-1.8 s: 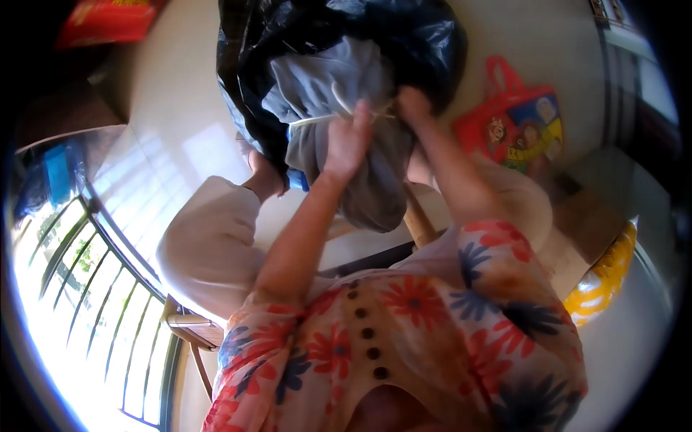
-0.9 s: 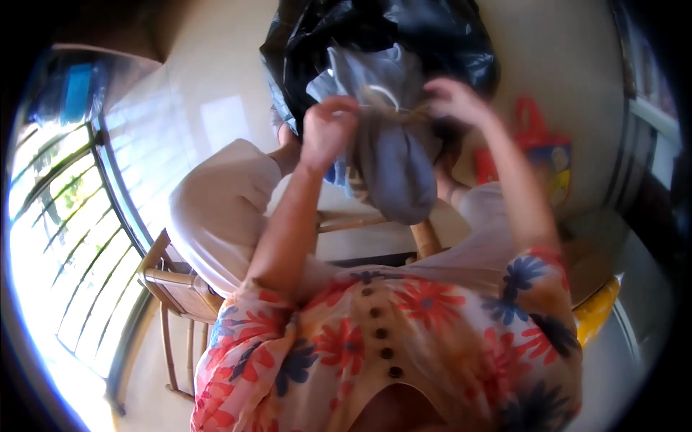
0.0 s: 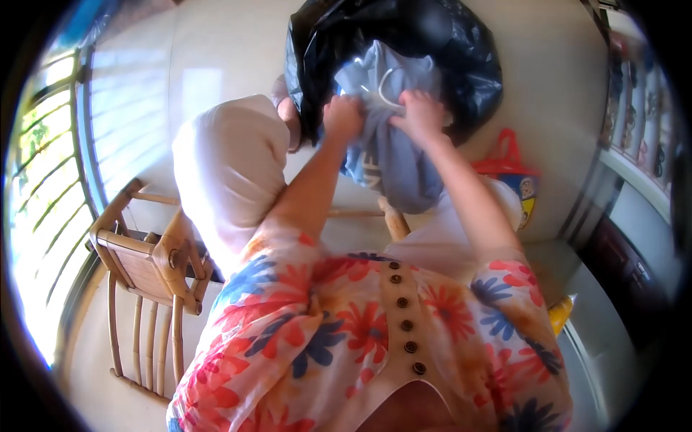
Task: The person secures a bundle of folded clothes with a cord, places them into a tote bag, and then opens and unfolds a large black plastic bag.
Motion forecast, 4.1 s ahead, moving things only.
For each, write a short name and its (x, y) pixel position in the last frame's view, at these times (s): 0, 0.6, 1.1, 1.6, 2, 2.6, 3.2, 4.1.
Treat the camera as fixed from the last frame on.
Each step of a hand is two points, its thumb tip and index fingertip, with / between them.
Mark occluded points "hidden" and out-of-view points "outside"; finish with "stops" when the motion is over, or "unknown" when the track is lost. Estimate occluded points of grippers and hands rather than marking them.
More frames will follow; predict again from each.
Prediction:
cord-tied bundle of grey and blue clothes: (389, 121) (389, 127) (388, 124) (396, 128) (423, 151) (538, 188) (533, 229) (527, 218)
large black plastic bag: (398, 45) (398, 45) (398, 45) (398, 45) (398, 45) (398, 45) (402, 75) outside
left hand: (360, 112)/(358, 108) (380, 132)/(372, 116) (364, 124)/(362, 114) (361, 122)/(363, 113) (400, 126)/(406, 109) (516, 166)/(515, 157) (422, 175)/(420, 148) outside
right hand: (394, 120)/(403, 103) (400, 122)/(407, 109) (394, 131)/(397, 120) (387, 139)/(391, 128) (428, 138)/(427, 137) (585, 188)/(580, 181) (566, 240)/(561, 237) (537, 209)/(532, 211)

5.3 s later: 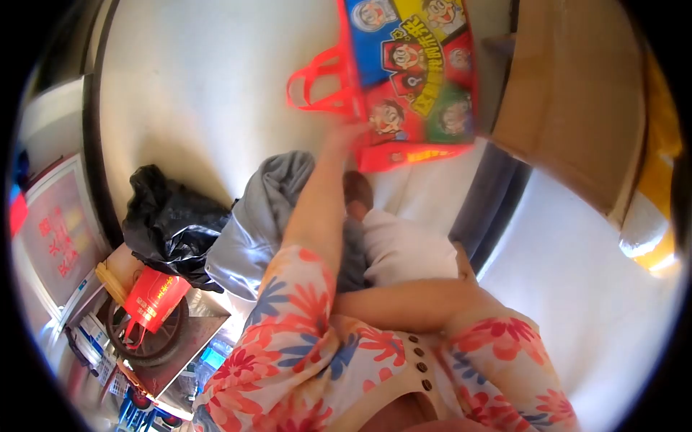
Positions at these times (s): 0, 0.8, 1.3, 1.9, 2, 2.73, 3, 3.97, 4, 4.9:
cord-tied bundle of grey and blue clothes: (270, 221) (290, 273) (320, 278) (336, 398) (336, 403) (324, 398) (320, 394) (316, 392) (314, 391) (280, 343)
red cartoon-print tote bag: (409, 76) (128, 135) (205, 281) (282, 273) (285, 283) (281, 301) (287, 287) (279, 265) (281, 268) (262, 284)
left hand: (372, 126)/(365, 119) (135, 189)/(138, 175) (235, 300)/(239, 296) (314, 293)/(317, 282) (314, 295)/(314, 288) (296, 321)/(274, 312) (282, 297)/(260, 284) (253, 284)/(260, 276) (254, 286)/(261, 277) (306, 304)/(304, 297)
right hand: (309, 308)/(310, 309) (287, 306)/(289, 301) (313, 262)/(322, 258) outside outside outside/(322, 431) (311, 431)/(325, 426) (302, 418)/(314, 413) (299, 416)/(312, 412) (247, 344)/(254, 344)

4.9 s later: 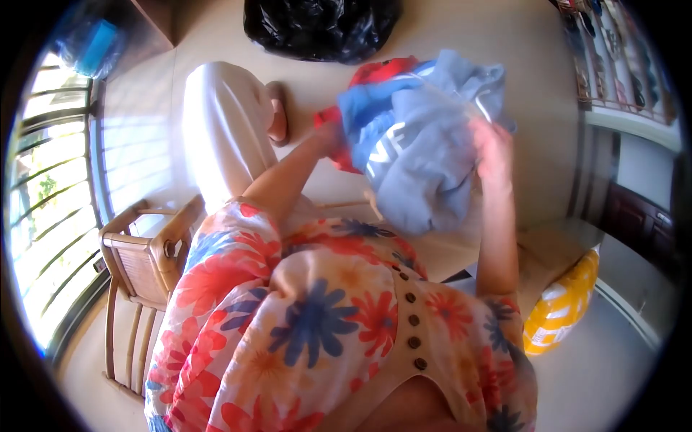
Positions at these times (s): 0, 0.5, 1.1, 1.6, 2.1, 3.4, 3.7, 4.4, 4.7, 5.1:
cord-tied bundle of grey and blue clothes: (424, 138) (412, 141) (412, 150) (406, 149) (399, 143) (479, 227) (499, 239) (503, 227) (499, 221) (491, 198)
red cartoon-print tote bag: (357, 92) (355, 97) (351, 100) (356, 95) (371, 77) (487, 56) (548, 73) (539, 60) (524, 43) (495, 8)
left hand: (351, 146)/(341, 140) (353, 178)/(350, 176) (351, 190)/(344, 187) (331, 107)/(328, 89) (354, 93)/(356, 92) (408, 127)/(422, 121) (448, 147)/(461, 137) (430, 101)/(432, 113) (419, 150)/(413, 135) (361, 79)/(347, 86)
right hand: (476, 118)/(473, 124) (448, 114)/(447, 121) (445, 132)/(444, 141) (427, 144)/(426, 150) (411, 148)/(412, 154) (422, 341)/(423, 324) (628, 250)/(633, 227) (578, 145)/(584, 138) (570, 152)/(571, 138) (565, 102)/(566, 84)

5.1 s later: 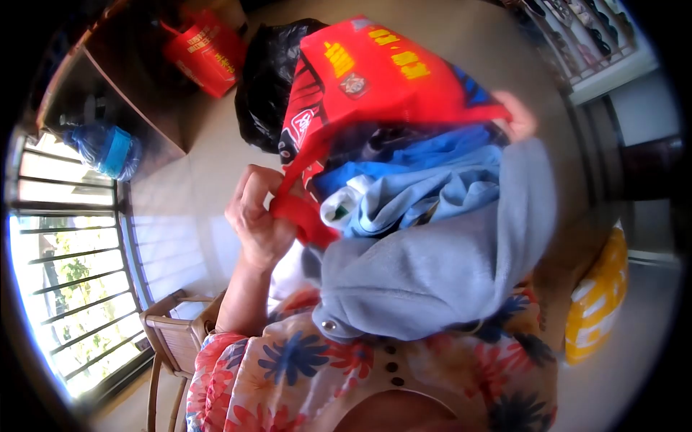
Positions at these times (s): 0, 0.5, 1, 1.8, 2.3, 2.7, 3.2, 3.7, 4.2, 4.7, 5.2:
cord-tied bundle of grey and blue clothes: (427, 232) (425, 239) (429, 250) (419, 253) (427, 239) (479, 246) (392, 201) (412, 189) (402, 183) (383, 200) (371, 190)
red cartoon-print tote bag: (373, 78) (383, 77) (409, 124) (401, 125) (405, 120) (417, 269) (382, 220) (400, 205) (395, 205) (409, 171) (423, 167)
left hand: (296, 179)/(286, 188) (315, 192)/(296, 190) (312, 248)/(311, 241) (313, 322)/(322, 307) (416, 359)/(423, 356) (495, 197)/(498, 194) (349, 236)/(353, 237) (388, 256)/(390, 255) (384, 177)/(406, 166) (380, 185)/(402, 170) (408, 210)/(414, 207)
right hand: (486, 112)/(483, 95) (502, 105)/(503, 105) (508, 178)/(509, 175) (501, 286)/(500, 276) (491, 260)/(480, 247) (482, 203)/(462, 180) (463, 166)/(463, 171) (446, 164)/(447, 170) (441, 164)/(443, 170) (449, 175)/(444, 175) (461, 154)/(461, 160)

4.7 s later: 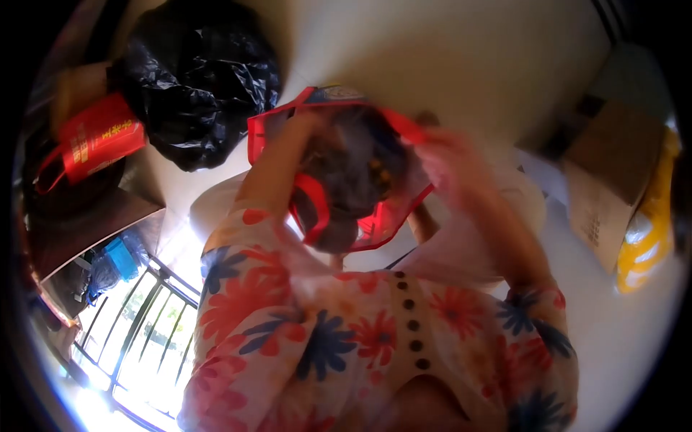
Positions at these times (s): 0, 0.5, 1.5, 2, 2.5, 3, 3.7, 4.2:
cord-tied bundle of grey and blue clothes: (351, 167) (334, 151) (346, 185) (322, 188) (327, 186) (323, 190) (320, 189) (312, 166)
red cartoon-print tote bag: (346, 173) (364, 166) (362, 214) (338, 223) (334, 222) (324, 227) (317, 219) (321, 191)
left hand: (338, 147)/(359, 104) (395, 146)/(402, 134) (324, 198)/(300, 165) (347, 244)/(338, 223) (327, 227)/(317, 228) (304, 213)/(301, 211) (342, 206)/(308, 184) (359, 205)/(326, 176)
right hand: (421, 141)/(412, 140) (429, 91)/(431, 102) (397, 140)/(397, 148) (333, 229)/(337, 212) (368, 231)/(375, 228) (350, 201)/(349, 200) (353, 192)/(358, 195) (339, 181)/(353, 183)

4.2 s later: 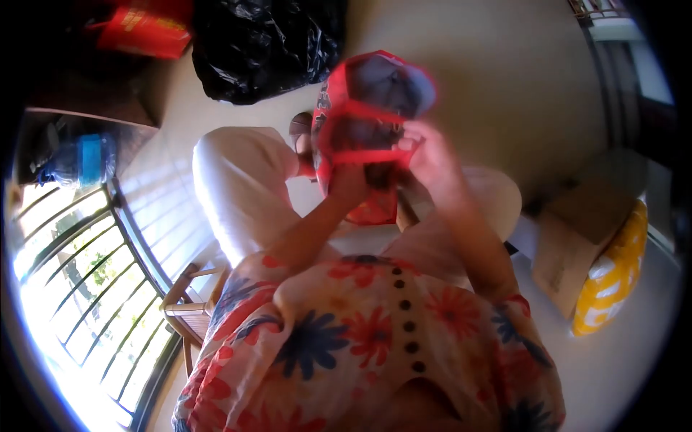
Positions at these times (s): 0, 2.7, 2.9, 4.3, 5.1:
cord-tied bundle of grey and blue clothes: (375, 113) (396, 169) stops
large black plastic bag: (268, 45) hidden hidden (323, 13) (248, 78)
red cartoon-print tote bag: (370, 138) (389, 177) stops

